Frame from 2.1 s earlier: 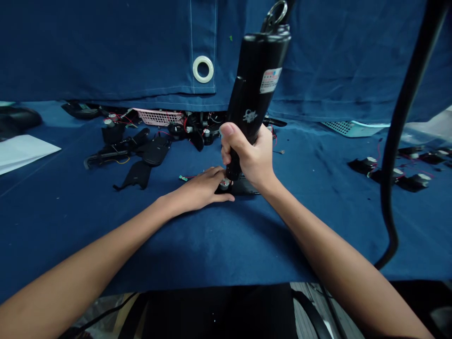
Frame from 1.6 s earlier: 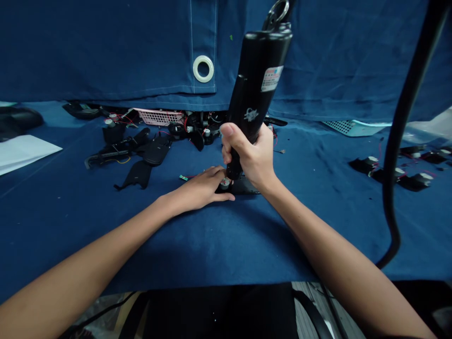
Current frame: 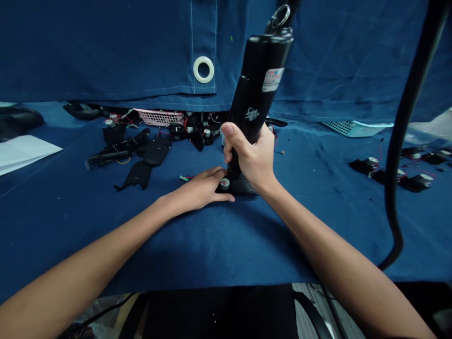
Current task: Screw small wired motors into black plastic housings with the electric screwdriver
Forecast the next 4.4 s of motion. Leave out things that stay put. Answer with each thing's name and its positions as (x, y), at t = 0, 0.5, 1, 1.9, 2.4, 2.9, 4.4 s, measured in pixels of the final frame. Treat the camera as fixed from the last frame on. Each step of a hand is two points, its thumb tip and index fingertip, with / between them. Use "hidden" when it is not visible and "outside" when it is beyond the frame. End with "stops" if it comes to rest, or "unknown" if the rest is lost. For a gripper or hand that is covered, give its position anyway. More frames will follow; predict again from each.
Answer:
black corded electric screwdriver: (254, 102) (254, 102) (257, 104) (256, 106) (258, 107) (275, 113) (283, 107)
left hand: (235, 198)/(232, 175) (235, 199)/(233, 175) (235, 199)/(233, 175) (235, 198)/(231, 175) (235, 198)/(232, 177) (235, 198)/(236, 175) (237, 200)/(241, 179)
right hand: (224, 122)/(232, 136) (226, 122)/(229, 133) (228, 123)/(231, 134) (224, 125)/(232, 139) (224, 125)/(228, 137) (228, 173)/(226, 171) (238, 164)/(238, 169)

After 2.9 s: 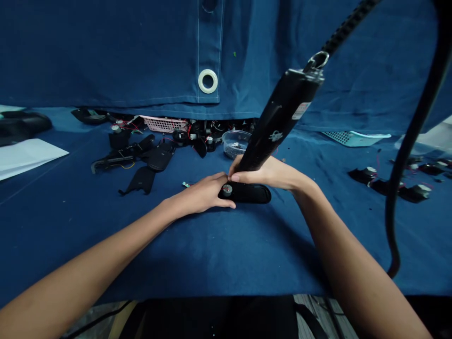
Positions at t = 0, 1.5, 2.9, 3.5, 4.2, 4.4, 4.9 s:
black corded electric screwdriver: (275, 124) (285, 118) (260, 169) stops
black housing with fitted motor: (244, 193) (246, 195) (220, 159) (226, 168) (225, 168) (228, 167) (236, 161)
left hand: (237, 205)/(238, 182) (239, 208)/(243, 186) (212, 167)/(205, 140) (205, 150)/(209, 159) (216, 168)/(210, 162) (218, 170)/(213, 161) (214, 120)/(213, 116)
right hand: (231, 181)/(229, 179) (241, 173)/(241, 177) (246, 169)/(251, 193) (235, 176)/(231, 165) (235, 172)/(232, 176) (240, 167)/(238, 174) (248, 163)/(247, 170)

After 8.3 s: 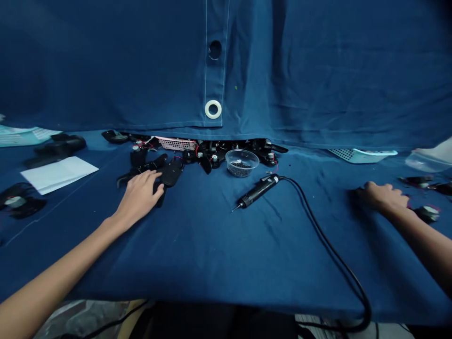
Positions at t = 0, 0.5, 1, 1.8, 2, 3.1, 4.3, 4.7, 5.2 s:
flat black plastic housing: (157, 191) (155, 195) (175, 189) (182, 217) (182, 215) (184, 214) (205, 218) stops
small wired motor on black mount: (364, 195) (336, 172) (221, 233) (220, 231) (220, 231) (224, 225) (226, 217) stops
left hand: (164, 185)/(162, 174) (159, 198)/(153, 184) (177, 193)/(173, 187) (198, 221)/(185, 200) (189, 224)/(190, 203) (194, 220)/(188, 198) (209, 228)/(218, 212) (210, 227)/(216, 216) (211, 227)/(220, 217)
right hand: (356, 172)/(364, 189) (328, 177)/(331, 165) (219, 244)/(216, 224) (236, 234)/(231, 212) (241, 228)/(235, 220) (244, 229)/(232, 207) (225, 222)/(224, 213) stops

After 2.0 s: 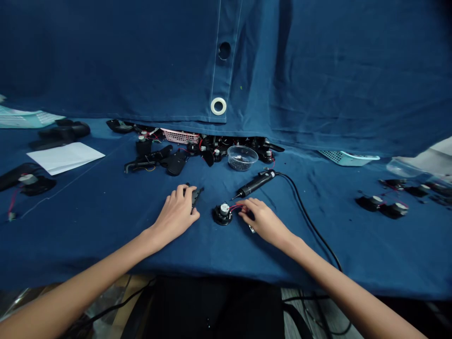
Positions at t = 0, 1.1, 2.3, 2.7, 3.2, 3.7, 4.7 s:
flat black plastic housing: (190, 198) (191, 198) (209, 203) stops
small wired motor on black mount: (223, 214) (228, 206) (229, 201) stops
left hand: (194, 207)/(196, 189) (199, 204)/(193, 186) (213, 211)/(221, 198) (214, 210)/(220, 201) stops
right hand: (241, 212)/(236, 205) (245, 210)/(236, 191) (228, 206)/(227, 198) stops

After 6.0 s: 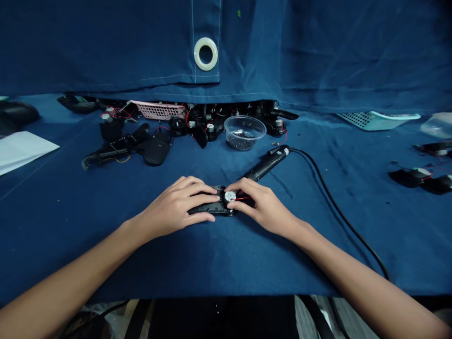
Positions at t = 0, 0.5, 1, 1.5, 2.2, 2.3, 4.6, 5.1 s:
left hand: (213, 218)/(219, 199) (213, 217)/(220, 200) (212, 216)/(220, 199) (200, 211)/(222, 205) stops
right hand: (230, 204)/(227, 195) (230, 205)/(226, 195) (226, 218)/(219, 188) stops

